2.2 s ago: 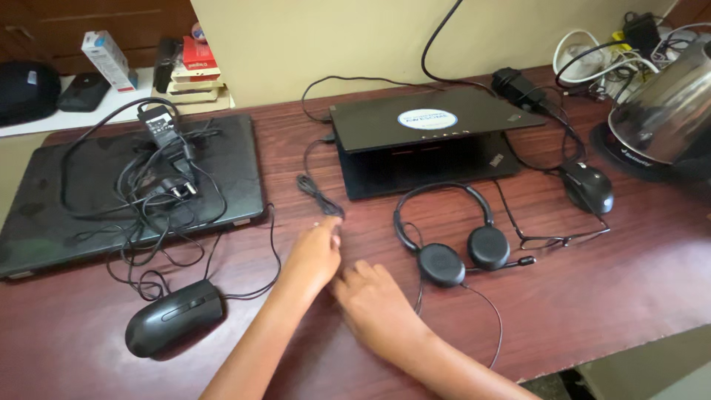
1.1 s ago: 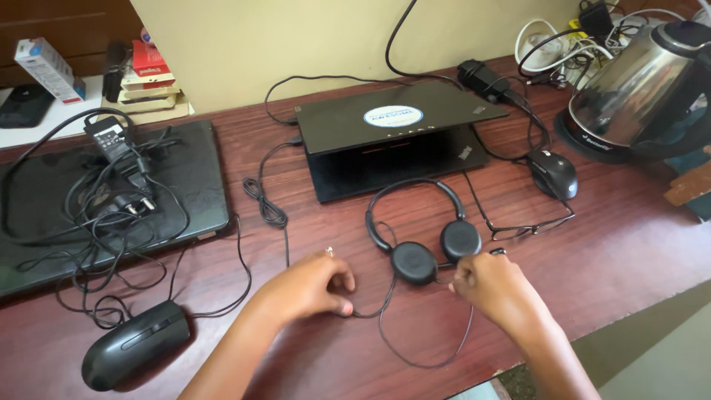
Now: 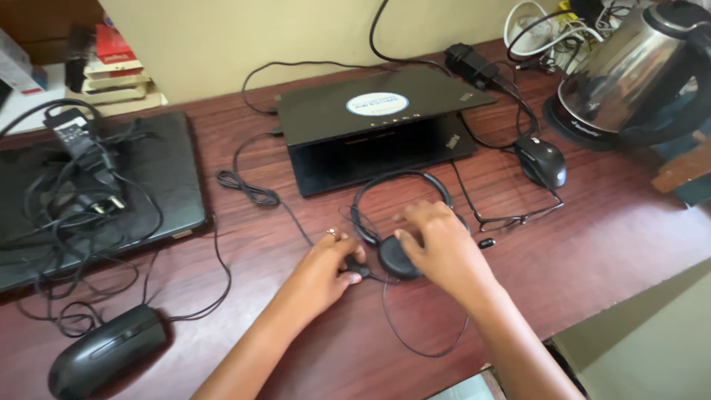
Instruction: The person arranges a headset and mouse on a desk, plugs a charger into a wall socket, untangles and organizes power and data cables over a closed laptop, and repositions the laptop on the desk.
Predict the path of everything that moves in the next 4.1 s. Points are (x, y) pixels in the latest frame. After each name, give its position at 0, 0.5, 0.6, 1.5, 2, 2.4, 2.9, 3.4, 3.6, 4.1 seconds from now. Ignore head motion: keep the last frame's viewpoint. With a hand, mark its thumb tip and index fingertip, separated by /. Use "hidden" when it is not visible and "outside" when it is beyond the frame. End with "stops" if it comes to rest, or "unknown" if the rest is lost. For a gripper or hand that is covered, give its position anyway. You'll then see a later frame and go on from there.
left hand: (358, 279)/(357, 260) (359, 251)/(350, 239) (329, 240)/(323, 226) (271, 229)/(291, 214) (265, 223)/(277, 205) (275, 216)/(282, 204) (280, 215)/(279, 210) (277, 213)/(279, 209) (278, 209)/(279, 201) (284, 211)/(277, 194)
right hand: (399, 233)/(401, 221) (389, 237)/(392, 215) (384, 242)/(386, 219) (310, 291)/(319, 271) (343, 251)/(348, 253) (313, 224)/(315, 211) (298, 196)/(286, 191) (289, 196)/(285, 193) (298, 196)/(287, 189) (317, 205)/(307, 189)

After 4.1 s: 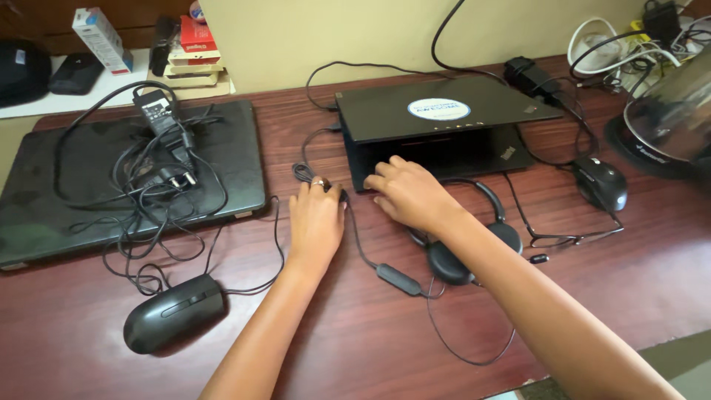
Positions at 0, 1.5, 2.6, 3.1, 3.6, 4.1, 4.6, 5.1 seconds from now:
black wired headset: (467, 233) (464, 238) (465, 222) (465, 168) (390, 109) (349, 100) (426, 141) (462, 173)
left hand: (343, 205)/(338, 188) (381, 218)/(378, 187) (422, 212)/(415, 206) (417, 163)/(425, 157) (342, 123)/(345, 111) (298, 124)/(299, 108) (370, 139)/(380, 126) (407, 158)/(417, 147)
right hand: (378, 202)/(370, 186) (422, 226)/(419, 212) (437, 268)/(456, 226) (580, 194)/(587, 168) (537, 202)/(502, 195) (496, 220)/(486, 211) (559, 159)/(533, 145) (555, 142)/(526, 136)

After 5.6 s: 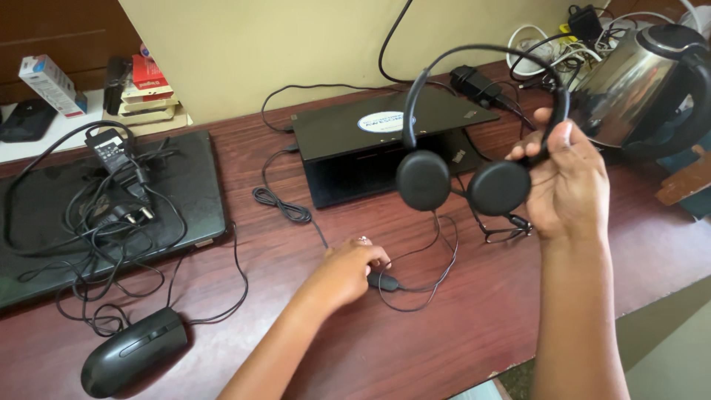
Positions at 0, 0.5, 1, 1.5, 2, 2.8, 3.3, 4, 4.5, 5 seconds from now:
black wired headset: (478, 142) (480, 138) (500, 140) (484, 164) (515, 140) (470, 177) (434, 224) (407, 237) stops
left hand: (362, 270)/(384, 265) (410, 296)/(410, 277) (393, 262)/(396, 264) (356, 221)/(354, 222) (352, 213)/(349, 215) (364, 226)/(361, 225) (380, 258)/(374, 254) (355, 228)/(354, 222) (363, 234)/(356, 226) (369, 237)/(358, 228)
right hand: (569, 122)/(542, 115) (570, 122)/(548, 114) (594, 126)/(567, 117) (564, 139)/(539, 136) (609, 133)/(584, 125) (549, 143)/(523, 143) (485, 175)/(464, 179) (446, 197)/(435, 201) (440, 205)/(449, 194) (438, 211)/(451, 206)

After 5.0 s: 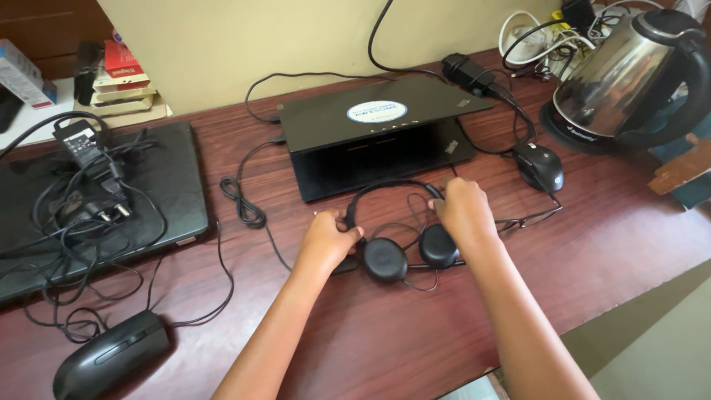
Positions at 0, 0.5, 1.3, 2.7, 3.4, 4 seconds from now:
black wired headset: (404, 233) (404, 234) (401, 235) (391, 243) stops
left hand: (360, 230)/(350, 222) (359, 227)/(347, 206) (363, 225)/(352, 207) (346, 228)/(335, 196) (263, 258)/(250, 227) (133, 242)/(99, 211)
right hand: (431, 203)/(444, 198) (433, 200)/(438, 183) (430, 198)/(436, 186) (370, 207)/(379, 171) (260, 230)/(260, 195) (190, 232)/(188, 208)

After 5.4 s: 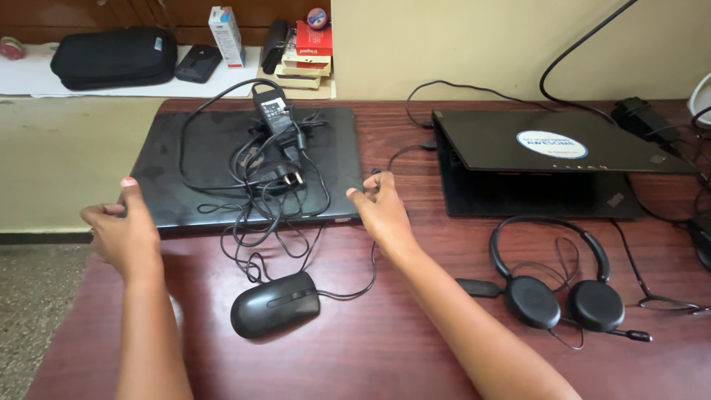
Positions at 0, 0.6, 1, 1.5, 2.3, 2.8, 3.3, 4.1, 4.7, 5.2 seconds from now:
closed dark HP laptop: (250, 167) (267, 182) stops
black laptop charger with power cord: (278, 120) (278, 120) (278, 120) (301, 139) (302, 140) (306, 136) (306, 125) (316, 128) (308, 119) (310, 121)
left hand: (130, 181)/(115, 210) (161, 192)/(142, 219) (170, 198)/(143, 213) (319, 187)/(307, 158) (307, 192)/(299, 180) (306, 167)/(295, 162) (361, 160)/(358, 124) (396, 164)/(404, 119) (388, 146)/(384, 127) (387, 161)/(397, 145)
right hand: (350, 191)/(369, 183) (368, 213)/(389, 206) (370, 224)/(390, 206) (355, 190)/(358, 171) (396, 156)/(395, 143) (395, 160)/(395, 146) (365, 149)/(369, 139) (403, 146)/(420, 127) (475, 110)/(493, 93) (483, 107)/(533, 103)

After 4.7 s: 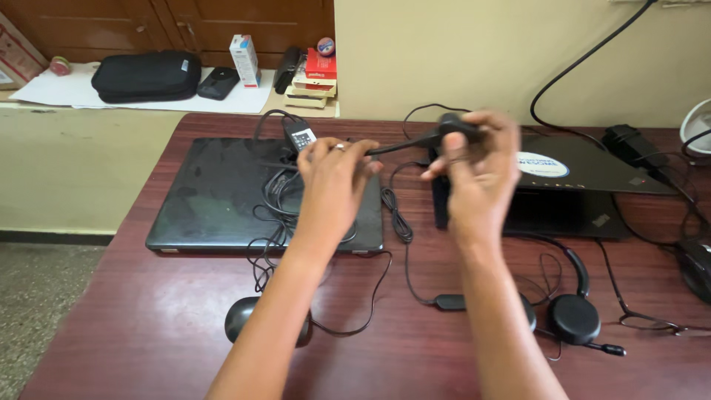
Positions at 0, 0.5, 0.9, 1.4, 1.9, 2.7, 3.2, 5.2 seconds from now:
black laptop charger with power cord: (304, 141) (307, 142) (311, 151) (340, 149) (347, 137) (303, 159) (299, 138) (329, 177)
left hand: (377, 165)/(374, 149) (376, 179)/(384, 165) (412, 191)/(416, 164) (310, 163)/(308, 153) (352, 159)/(346, 155) (279, 177)/(276, 156) (290, 160)/(273, 140) (321, 136)/(324, 120)
right hand: (451, 135)/(467, 121) (463, 132)/(507, 129) (555, 127)/(613, 111) outside/(700, 157) (707, 146)/(681, 158) unknown

